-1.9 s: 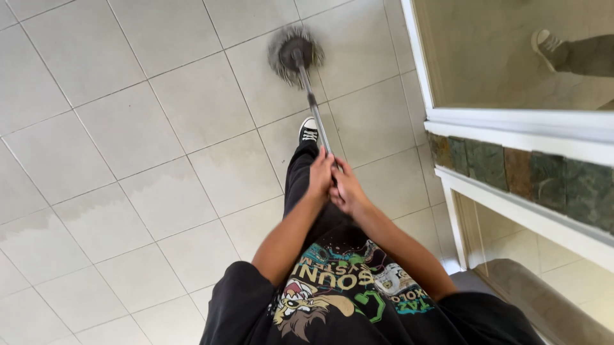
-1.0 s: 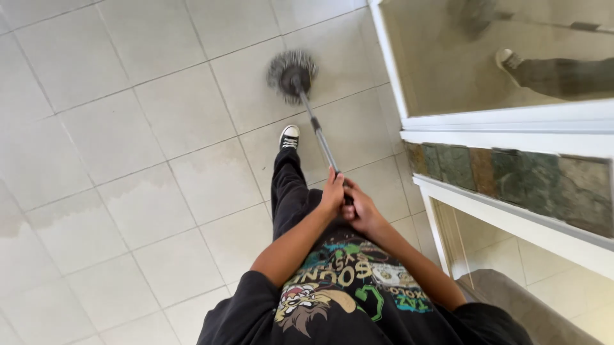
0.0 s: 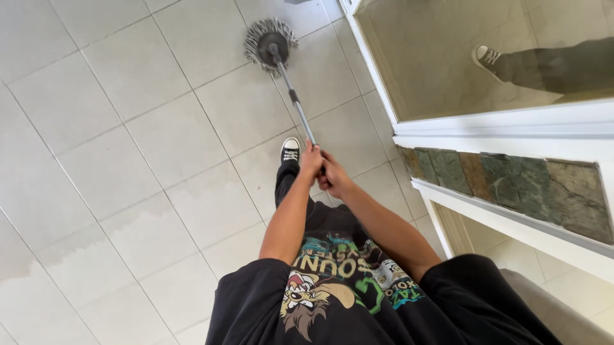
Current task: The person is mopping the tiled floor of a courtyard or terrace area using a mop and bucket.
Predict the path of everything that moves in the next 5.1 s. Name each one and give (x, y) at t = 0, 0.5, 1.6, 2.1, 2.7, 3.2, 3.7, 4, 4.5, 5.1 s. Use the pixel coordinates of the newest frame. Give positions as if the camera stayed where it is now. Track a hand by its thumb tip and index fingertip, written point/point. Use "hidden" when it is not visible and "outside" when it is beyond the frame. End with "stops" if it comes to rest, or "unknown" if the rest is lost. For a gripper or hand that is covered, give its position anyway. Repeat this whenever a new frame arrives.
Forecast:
grey round-head spin mop: (292, 92) (345, 163) outside (343, 21) (367, 79) (381, 89) (367, 103) (383, 162) (350, 68) (429, 178)
left hand: (316, 141)/(308, 136) (366, 202)/(355, 192) (338, 59)/(326, 56) (374, 84)/(359, 83) (397, 138)/(381, 131) (417, 138)/(400, 134) (395, 154)/(381, 148) (433, 201)/(412, 193) (378, 124)/(368, 124) (418, 196)/(422, 198)
right hand: (322, 156)/(323, 150) (375, 217)/(372, 208) (342, 53)/(339, 51) (376, 82)/(374, 84) (403, 148)/(398, 145) (423, 145)/(415, 145) (404, 166)/(397, 162) (434, 208)/(427, 202) (379, 117)/(375, 122) (424, 194)/(427, 200)

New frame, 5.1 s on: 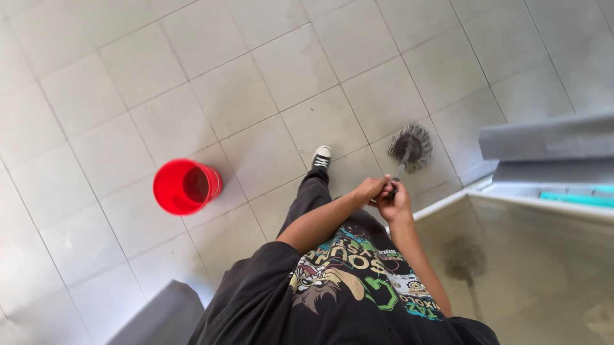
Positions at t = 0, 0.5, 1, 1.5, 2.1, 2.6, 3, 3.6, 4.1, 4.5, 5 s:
grey round-head spin mop: (403, 165) (405, 228) (380, 246) (375, 275) (361, 128) (329, 169) (365, 202) (367, 189) (385, 187) (381, 188) (377, 109)
left hand: (388, 178)/(390, 182) (378, 253)/(383, 247) (355, 291)/(353, 282) (339, 259)/(341, 256) (332, 192)/(331, 181) (349, 210)/(353, 214) (380, 251)/(378, 256) (395, 228)/(394, 231) (408, 235)/(405, 234) (400, 239)/(398, 236) (394, 157)/(381, 149)
right hand: (393, 179)/(394, 185) (396, 200)/(397, 204) (373, 234)/(374, 235) (364, 248)/(364, 250) (358, 176)/(356, 185) (355, 231)/(361, 220) (380, 262)/(383, 252) (396, 238)/(398, 228) (406, 245)/(406, 234) (403, 251)/(403, 240) (388, 169)/(388, 163)

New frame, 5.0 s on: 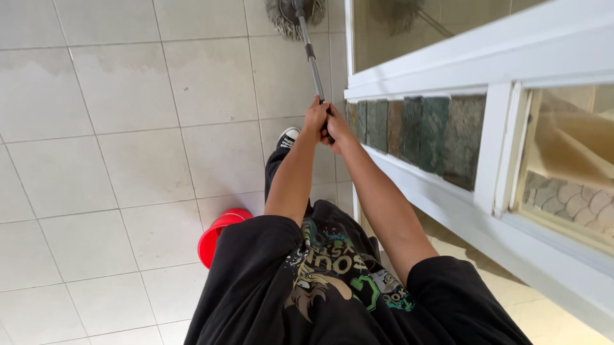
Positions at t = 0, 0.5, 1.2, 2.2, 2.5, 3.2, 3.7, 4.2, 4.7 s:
grey round-head spin mop: (309, 51) (336, 178) (315, 43) (316, 178) (292, 99) (290, 201) (252, 143) (230, 167) (220, 210)
left hand: (330, 109)/(320, 101) (361, 238)/(347, 222) (333, 108)/(325, 104) (344, 229)/(334, 220) (318, 150)/(310, 148) (316, 251)/(309, 244) (276, 200)/(273, 197) (257, 218)/(256, 213) (242, 247)/(242, 241)
right hand: (322, 122)/(325, 116) (354, 242)/(355, 230) (323, 105)/(327, 100) (340, 238)/(341, 226) (307, 154)/(307, 150) (311, 261)/(316, 244) (266, 207)/(275, 196) (251, 222)/(259, 209) (238, 259)/(247, 244)

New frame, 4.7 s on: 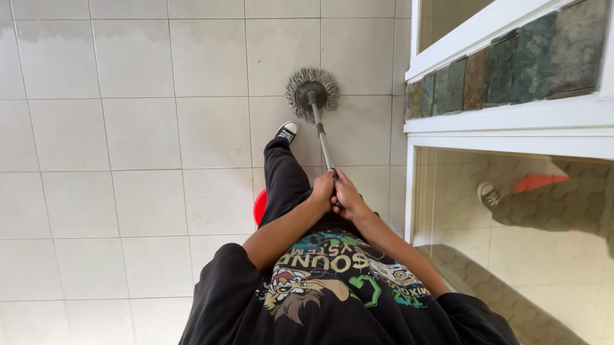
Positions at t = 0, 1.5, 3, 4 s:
grey round-head spin mop: (319, 127) (291, 66) (232, 66) (196, 80)
left hand: (337, 163)/(332, 165) (304, 126)/(302, 134) (247, 116)/(250, 126) (211, 122)/(218, 132)
right hand: (332, 175)/(336, 168) (296, 130)/(302, 125) (237, 123)/(246, 119) (210, 130)/(218, 127)

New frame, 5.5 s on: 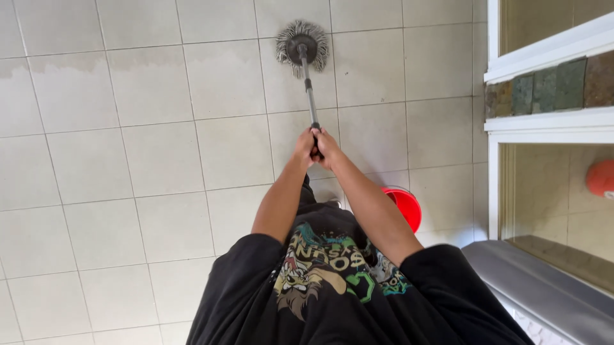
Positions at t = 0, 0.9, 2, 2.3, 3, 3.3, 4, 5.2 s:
grey round-head spin mop: (308, 84) (306, 133) (315, 161) (311, 150) (279, 88) (281, 143) (267, 87) (210, 62)
left hand: (319, 129)/(323, 140) (322, 165)/(327, 176) (338, 191)/(336, 194) unknown
right hand: (315, 134)/(312, 135) (320, 163)/(325, 164) (356, 208)/(346, 203) (337, 200)/(336, 195) (293, 143)/(290, 139) (306, 200)/(304, 196) (287, 139)/(292, 133) (227, 103)/(233, 100)

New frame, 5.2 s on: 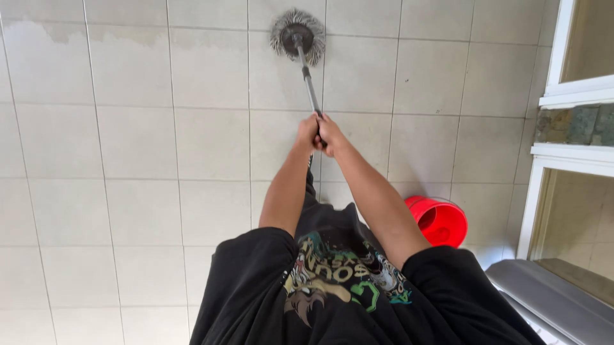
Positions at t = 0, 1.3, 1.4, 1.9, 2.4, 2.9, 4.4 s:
grey round-head spin mop: (306, 72) (261, 75) (261, 88) (236, 182) (231, 166) (240, 170) (233, 168)
right hand: (318, 115)/(319, 111) (272, 131)/(275, 126) (273, 142)/(278, 135) (254, 233)/(260, 221) (243, 215)/(245, 204) (250, 219)/(251, 211) (244, 215)/(252, 205)

